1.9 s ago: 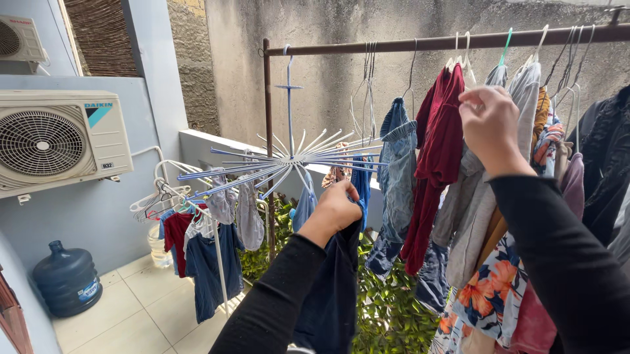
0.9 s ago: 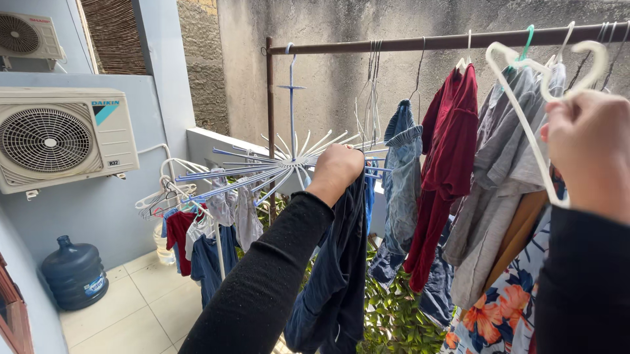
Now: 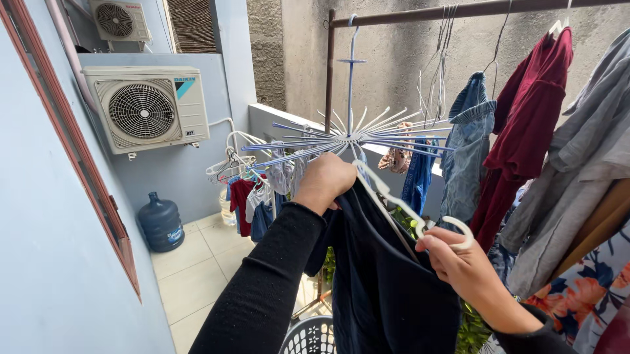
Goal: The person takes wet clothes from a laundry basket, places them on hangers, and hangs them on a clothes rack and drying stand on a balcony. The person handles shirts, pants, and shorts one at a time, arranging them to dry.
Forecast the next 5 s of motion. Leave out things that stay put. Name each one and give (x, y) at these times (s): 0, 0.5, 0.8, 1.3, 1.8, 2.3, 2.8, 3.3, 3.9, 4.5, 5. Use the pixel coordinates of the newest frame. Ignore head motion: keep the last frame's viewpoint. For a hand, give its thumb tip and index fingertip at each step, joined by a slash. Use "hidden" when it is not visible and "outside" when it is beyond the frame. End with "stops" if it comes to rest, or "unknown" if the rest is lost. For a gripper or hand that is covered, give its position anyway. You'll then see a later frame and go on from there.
navy blue T-shirt: (389, 280) (451, 304) (465, 279) (421, 235) (386, 229) (355, 228) (350, 236) (351, 247) (333, 311) (267, 281) (198, 222)
white plastic hanger: (408, 216) (449, 228) (457, 189) (434, 120) (404, 159) (369, 168) (359, 186) (354, 203) (338, 243) (263, 230) (216, 195)
bunch of red and gray shirts on hangers: (551, 148) (551, 148) (551, 148) (551, 148) (529, 136) (544, 126) (575, 150) (544, 164) (441, 310) (298, 273) (218, 245)
left hand: (345, 173)/(339, 184) (408, 222)/(402, 220) (432, 162)/(425, 142) (442, 116)/(442, 134) (410, 121)/(416, 133) (379, 135)/(386, 145) (363, 153)/(371, 162) (354, 169)/(364, 178) (336, 216)/(348, 218) (263, 210)/(274, 217) (226, 195)/(231, 200)
right hand: (429, 237)/(418, 251) (456, 224)/(457, 229) (492, 195)/(470, 180) (476, 116)/(478, 122) (576, 9)/(586, 13) outside outside (590, 59)/(588, 52) (460, 285)/(453, 286) (288, 246)/(284, 248) (216, 221)/(218, 221)

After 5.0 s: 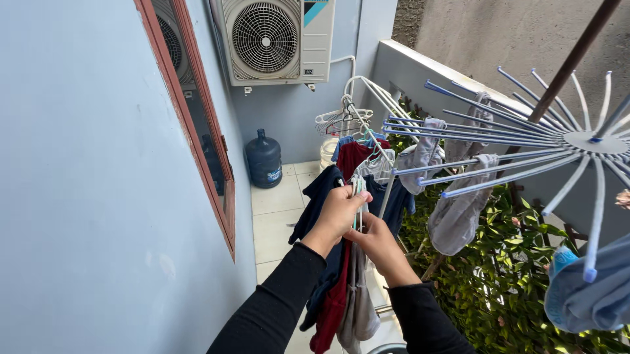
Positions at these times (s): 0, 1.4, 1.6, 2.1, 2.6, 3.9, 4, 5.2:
navy blue T-shirt: (317, 221) (319, 112) (327, 113) (347, 131) (362, 137) (338, 129) (338, 130) (332, 124)
white plastic hanger: (352, 192) hidden hidden hidden hidden (348, 135) (348, 136) hidden
bunch of red and gray shirts on hangers: (349, 285) (304, 137) (311, 137) (328, 152) (349, 152) (352, 142) (353, 143) (339, 135)
left hand: (364, 192)/(368, 199) (311, 125)/(310, 124) (317, 124)/(316, 124) (328, 144)/(329, 143) (346, 149)/(347, 150) (344, 138)/(344, 139) (344, 139)/(344, 140) (332, 139)/(336, 143)
right hand: (343, 230)/(345, 228) (314, 131)/(313, 129) (320, 134)/(320, 132) (338, 146)/(340, 145) (347, 150)/(349, 149) (348, 156)/(349, 155) (349, 157)/(350, 157) (352, 152)/(350, 152)

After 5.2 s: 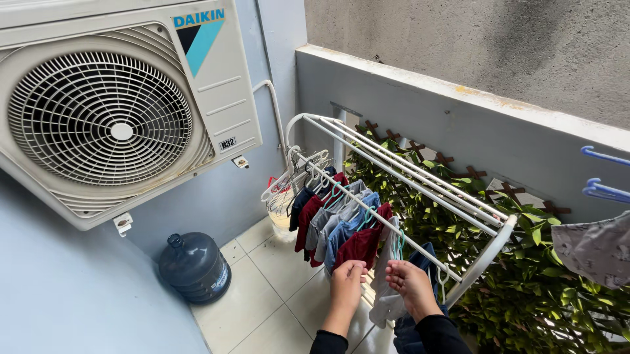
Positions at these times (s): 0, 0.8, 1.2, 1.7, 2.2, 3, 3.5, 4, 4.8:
left hand: (359, 264)/(365, 264) outside outside outside outside outside outside unknown
right hand: (396, 265)/(389, 264) outside outside outside outside outside outside unknown

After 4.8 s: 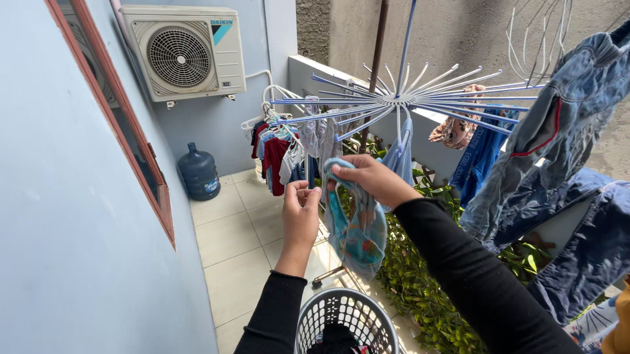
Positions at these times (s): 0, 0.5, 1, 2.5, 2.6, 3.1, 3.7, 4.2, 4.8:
turquoise patterned underwear: (354, 218) (353, 171) (371, 195) stops
denim shorts with elastic waist: outside outside outside outside outside (327, 299) (375, 299) (378, 310) (366, 298)
left hand: (317, 189)/(308, 185) (297, 223)/(299, 225) (310, 275)/(313, 278) outside outside (314, 323)/(304, 297) (356, 266)/(352, 266) (335, 271)/(322, 270) (306, 244)/(308, 235)
right hand: (335, 169)/(329, 176) (353, 118)/(359, 125) (343, 205)/(344, 206) outside outside (354, 301)/(348, 293) (405, 270)/(414, 259) (450, 272)/(441, 258) (430, 263)/(416, 247)

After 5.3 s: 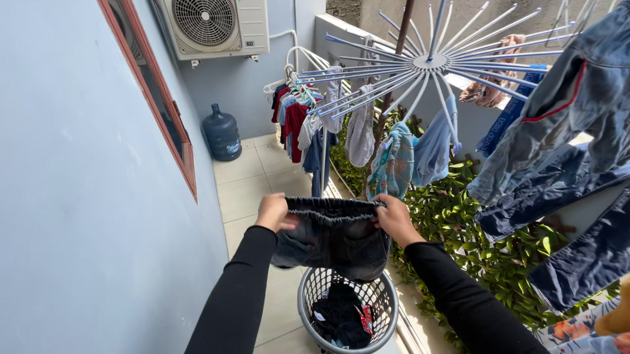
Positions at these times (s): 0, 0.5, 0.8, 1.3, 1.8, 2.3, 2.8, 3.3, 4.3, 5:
denim shorts with elastic waist: (333, 236) (271, 176) (260, 152) (255, 104) (279, 54) (310, 57) (325, 87) (329, 99) (333, 92) (333, 92)
left hand: (282, 200)/(289, 197) (234, 162)/(233, 158) (231, 140)/(235, 138) (237, 92)/(238, 85) (273, 40)/(275, 31) (317, 48)/(320, 39) (324, 99)/(325, 93) (332, 131)/(332, 137) (324, 122)/(324, 124) (365, 194)/(367, 197)
right hand: (376, 210)/(371, 206) (312, 166)/(317, 160) (295, 141)/(299, 138) (292, 108)/(295, 107) (307, 67)/(311, 63) (342, 65)/(348, 65) (349, 115)/(355, 121) (345, 143)/(343, 146) (336, 125)/(333, 125) (357, 209)/(356, 216)

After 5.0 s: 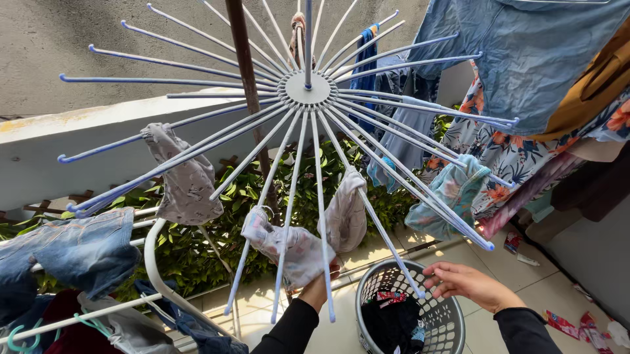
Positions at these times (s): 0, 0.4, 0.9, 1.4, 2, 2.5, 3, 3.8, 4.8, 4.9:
black shorts with white trim: (394, 329) (394, 329) (394, 329) (394, 329) (394, 329) (394, 329) (393, 327) (396, 315) (447, 241) (446, 222)
left hand: (333, 262)/(333, 260) (372, 244)/(373, 236) (375, 250)/(372, 244) (402, 277)/(400, 270) (444, 313)/(434, 308) (475, 351)/(466, 347) outside (434, 346)/(426, 352) (475, 272)/(467, 265) (501, 255)/(490, 248)
right hand: (439, 268)/(425, 273) (443, 216)/(433, 223) (469, 215)/(460, 225) (457, 223)/(451, 233) (471, 233)/(467, 239) (451, 265)/(451, 268) (414, 329)/(406, 325) (400, 308)/(395, 309) (493, 180)/(471, 186) (474, 154)/(455, 163)

